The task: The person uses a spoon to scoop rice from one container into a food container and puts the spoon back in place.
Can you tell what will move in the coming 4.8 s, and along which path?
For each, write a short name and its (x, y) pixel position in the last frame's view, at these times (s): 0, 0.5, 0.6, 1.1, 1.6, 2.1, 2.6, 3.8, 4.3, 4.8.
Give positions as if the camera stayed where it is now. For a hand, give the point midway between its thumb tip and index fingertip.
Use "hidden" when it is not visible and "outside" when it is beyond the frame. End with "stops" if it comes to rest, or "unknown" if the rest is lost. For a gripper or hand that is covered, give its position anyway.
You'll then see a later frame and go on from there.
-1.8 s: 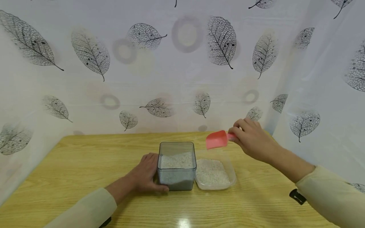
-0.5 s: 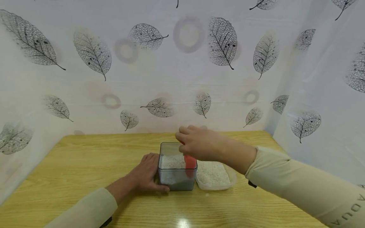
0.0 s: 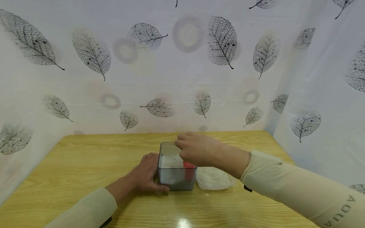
red plastic scoop: (189, 167) (188, 167) (188, 166) (185, 165) (182, 161) (177, 159) (176, 157) (200, 142) (217, 141) (228, 149)
right hand: (189, 156) (192, 156) (193, 157) (192, 162) (190, 160) (189, 159) (190, 156) (216, 143) (233, 144) (241, 149)

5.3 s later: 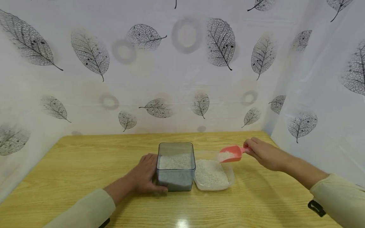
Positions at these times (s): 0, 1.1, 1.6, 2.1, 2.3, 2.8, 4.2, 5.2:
red plastic scoop: (232, 153) (231, 148) (209, 140) (187, 152) (182, 157) (174, 160) (173, 158) (184, 147)
right hand: (244, 151) (242, 143) (223, 135) (197, 145) (191, 149) (183, 158) (183, 154) (198, 146)

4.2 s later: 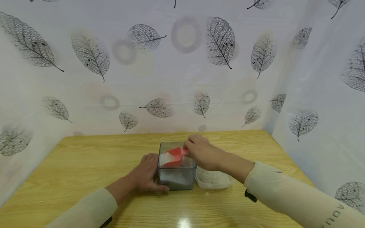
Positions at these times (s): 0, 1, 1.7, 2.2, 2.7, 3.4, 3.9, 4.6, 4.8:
red plastic scoop: (173, 157) (184, 146) (207, 143) (217, 153) (219, 167) (226, 167) (220, 148) (190, 152) (185, 157)
right hand: (184, 154) (198, 145) (221, 144) (230, 154) (230, 164) (234, 163) (231, 144) (198, 146) (191, 151)

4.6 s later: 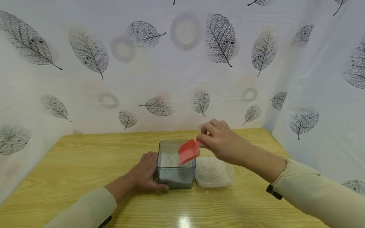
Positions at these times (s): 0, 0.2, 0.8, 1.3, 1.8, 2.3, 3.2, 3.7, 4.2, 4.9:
red plastic scoop: (189, 151) (184, 156) (178, 161) (176, 164) (174, 161) (174, 159) (181, 155) (186, 149) (197, 144) (223, 148)
right hand: (198, 145) (191, 150) (184, 160) (182, 163) (181, 162) (183, 158) (193, 154) (199, 149) (212, 143) (237, 148)

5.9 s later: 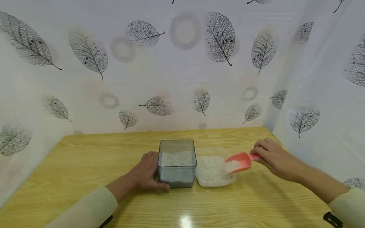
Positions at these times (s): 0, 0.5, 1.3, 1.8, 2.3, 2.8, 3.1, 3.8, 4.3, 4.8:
red plastic scoop: (240, 162) (241, 157) (213, 144) (191, 146) (183, 150) (181, 154) (181, 155) (180, 154) (173, 157) (172, 156)
right hand: (252, 158) (253, 154) (228, 143) (200, 142) (190, 142) (187, 146) (188, 148) (184, 152) (181, 155) (181, 153)

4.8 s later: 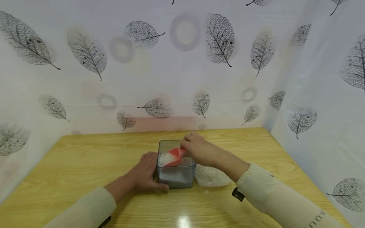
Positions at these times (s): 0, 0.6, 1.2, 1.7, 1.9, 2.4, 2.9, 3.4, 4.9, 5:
red plastic scoop: (172, 157) (175, 152) (181, 146) (193, 139) (199, 139) (212, 142) (215, 149) (215, 153) (188, 145) (185, 147)
right hand: (181, 154) (184, 149) (193, 145) (205, 139) (212, 139) (223, 144) (225, 149) (225, 151) (199, 141) (194, 144)

